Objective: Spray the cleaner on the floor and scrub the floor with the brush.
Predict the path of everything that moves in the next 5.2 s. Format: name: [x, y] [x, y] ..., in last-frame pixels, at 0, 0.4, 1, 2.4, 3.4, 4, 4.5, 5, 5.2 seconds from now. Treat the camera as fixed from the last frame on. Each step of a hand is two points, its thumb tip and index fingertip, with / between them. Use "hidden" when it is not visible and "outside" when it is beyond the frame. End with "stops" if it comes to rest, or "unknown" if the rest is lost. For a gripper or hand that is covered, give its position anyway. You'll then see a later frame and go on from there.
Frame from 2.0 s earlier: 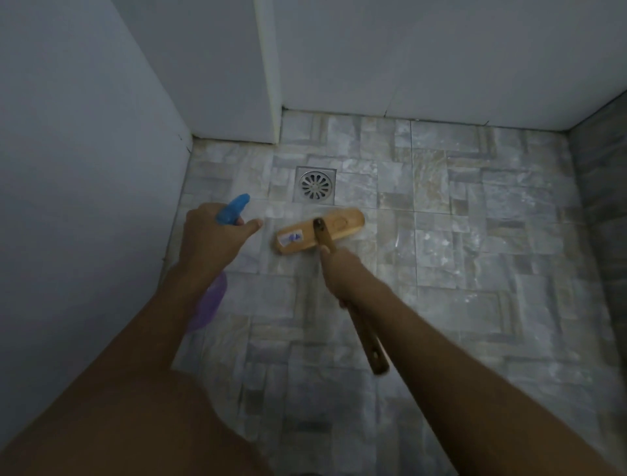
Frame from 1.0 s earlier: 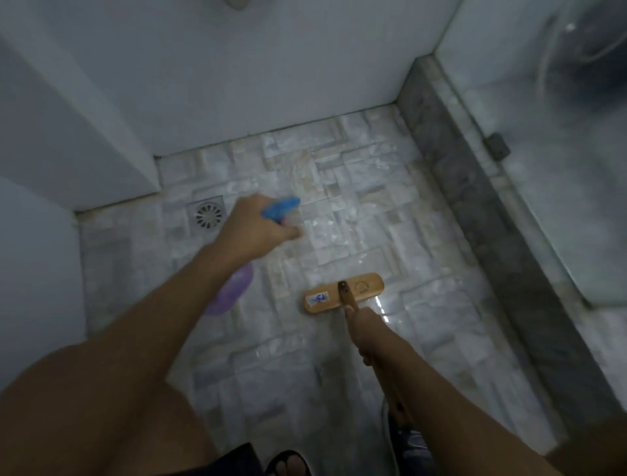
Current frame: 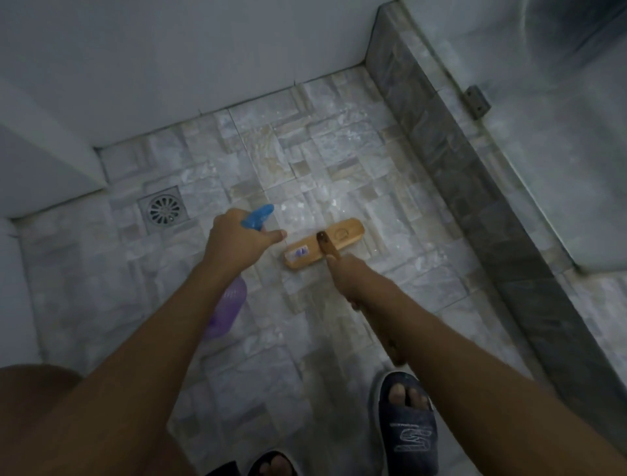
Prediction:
purple spray bottle with blue nozzle: [230, 296] [221, 302] [232, 292] [343, 295] [348, 275] [301, 260] [293, 278] [300, 286] [301, 284]
wooden scrub brush: [328, 251] [299, 197] [307, 189] [429, 286] [432, 284] [374, 159] [390, 236] [431, 291] [381, 268]
left hand: [287, 230]/[262, 240] [269, 232]/[249, 241] [278, 204]/[261, 232] [416, 261]/[391, 259] [421, 228]/[393, 233] [348, 200]/[330, 207] [348, 230]/[332, 231] [361, 243]/[343, 244] [358, 240]/[343, 241]
right hand: [330, 256]/[337, 270] [303, 208]/[306, 218] [308, 193]/[306, 209] [431, 287]/[418, 305] [434, 284]/[427, 303] [371, 181]/[369, 188] [392, 239]/[398, 255] [435, 296]/[443, 310] [384, 276]/[391, 286]

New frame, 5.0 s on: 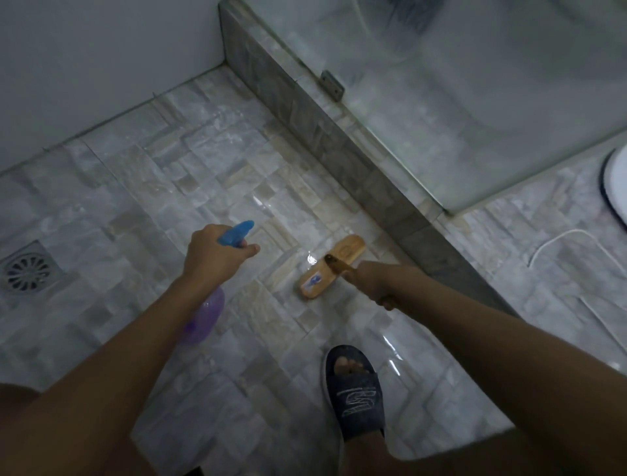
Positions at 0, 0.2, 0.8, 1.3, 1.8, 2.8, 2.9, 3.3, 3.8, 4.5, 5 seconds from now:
purple spray bottle with blue nozzle: [208, 307] [208, 306] [206, 304] [177, 262] [103, 195] [185, 188] [185, 180] [199, 182] [202, 178] [171, 173] [155, 175]
wooden scrub brush: [339, 268] [289, 262] [319, 271] [264, 204] [237, 152] [238, 111] [243, 117] [257, 134] [256, 133] [198, 78] [202, 84]
left hand: [259, 245]/[243, 251] [255, 243]/[241, 248] [254, 239]/[239, 247] [212, 197]/[194, 200] [164, 127]/[133, 139] [211, 124]/[193, 142] [207, 114]/[195, 130] [201, 112]/[197, 130] [211, 108]/[203, 126] [169, 105]/[160, 116] [151, 106]/[144, 119]
right hand: [343, 271]/[355, 281] [292, 268]/[304, 275] [323, 278]/[338, 288] [265, 207]/[275, 223] [254, 172]/[252, 170] [248, 120]/[250, 126] [252, 128]/[254, 127] [263, 140]/[265, 146] [266, 139]/[267, 145] [209, 99]/[214, 96] [222, 117]/[222, 104]

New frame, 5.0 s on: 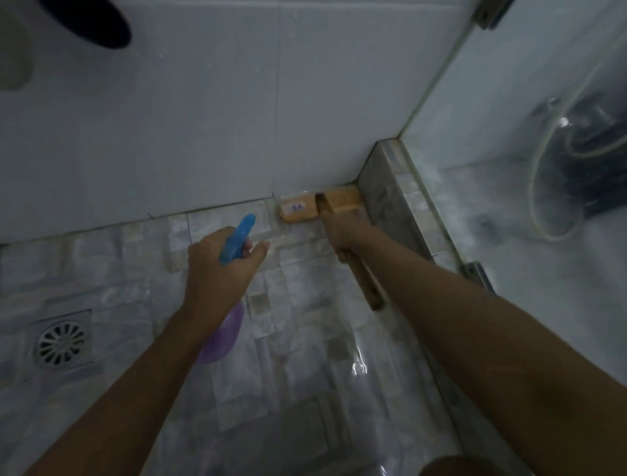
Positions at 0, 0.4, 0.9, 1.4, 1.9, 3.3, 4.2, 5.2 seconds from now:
purple spray bottle with blue nozzle: [227, 325] [217, 329] [179, 359] [116, 441] [122, 450] [102, 420] outside outside
wooden scrub brush: [325, 209] [336, 243] [315, 272] [289, 260] [264, 340] [234, 322] [175, 293] [185, 256]
left hand: [263, 241]/[249, 254] [260, 240]/[243, 251] [225, 265]/[209, 281] [170, 329]/[143, 359] [174, 346]/[153, 369] [131, 312]/[119, 328] [64, 356]/[43, 390] outside
right hand: [330, 251]/[336, 232] [340, 253]/[345, 278] [313, 276]/[325, 297] [288, 262]/[299, 286] [254, 349]/[264, 380] [226, 333]/[239, 358] [171, 300]/[196, 310] [167, 255]/[232, 255]

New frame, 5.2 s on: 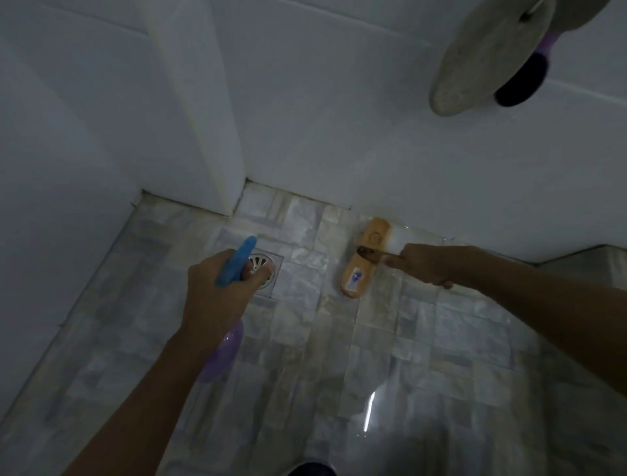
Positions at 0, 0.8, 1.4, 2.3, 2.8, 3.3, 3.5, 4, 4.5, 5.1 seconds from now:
purple spray bottle with blue nozzle: [226, 344] [194, 354] [311, 340] [411, 382] [417, 380] [418, 378] stops
wooden scrub brush: [375, 257] [313, 233] [434, 263] [516, 377] [516, 378] [534, 387] [520, 380] [520, 388] [519, 310] [506, 302]
left hand: [267, 267]/[249, 276] [237, 270]/[219, 280] [370, 275]/[351, 284] [485, 323]/[456, 336] [490, 326]/[460, 339] [491, 322]/[465, 330] [490, 324]/[461, 338] [489, 310]/[460, 320] [483, 305]/[461, 317] [483, 307]/[462, 319]
right hand: [371, 251]/[408, 275] [308, 229]/[333, 240] [436, 261]/[453, 287] [517, 389]/[503, 410] [518, 392]/[510, 410] [530, 417]/[522, 415] [519, 414]/[507, 410] [522, 408]/[513, 425] [516, 329]/[506, 335] [514, 326]/[505, 330]

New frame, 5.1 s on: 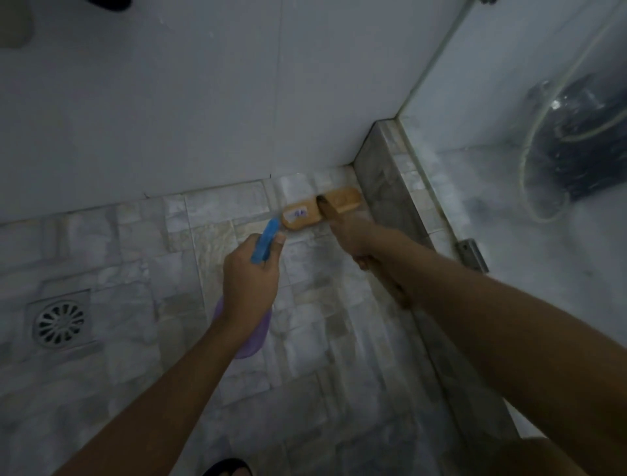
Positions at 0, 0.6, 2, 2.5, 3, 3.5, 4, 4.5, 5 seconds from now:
purple spray bottle with blue nozzle: [256, 332] [122, 373] outside outside outside outside outside [35, 391] hidden
wooden scrub brush: [328, 212] [204, 222] outside outside outside outside [70, 273] [225, 271] outside
left hand: [278, 234]/[274, 253] [161, 260]/[147, 294] outside outside outside outside outside [10, 270]/[30, 283] unknown
right hand: [340, 229]/[340, 236] [217, 229]/[239, 234] outside outside outside outside [76, 299]/[110, 323] [225, 283]/[231, 316] [472, 63]/[422, 212]

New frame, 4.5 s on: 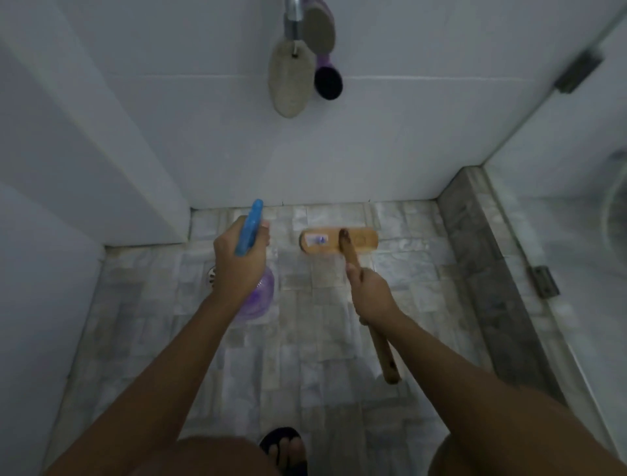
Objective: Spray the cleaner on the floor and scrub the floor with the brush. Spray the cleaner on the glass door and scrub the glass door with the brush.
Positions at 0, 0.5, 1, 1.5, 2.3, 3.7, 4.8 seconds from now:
purple spray bottle with blue nozzle: [257, 290] [335, 187] hidden hidden hidden hidden hidden
wooden scrub brush: [349, 252] [526, 124] hidden hidden hidden hidden hidden
left hand: [263, 222]/[263, 232] [397, 70]/[401, 80] unknown
right hand: [349, 260]/[347, 284] [527, 145]/[505, 193] unknown

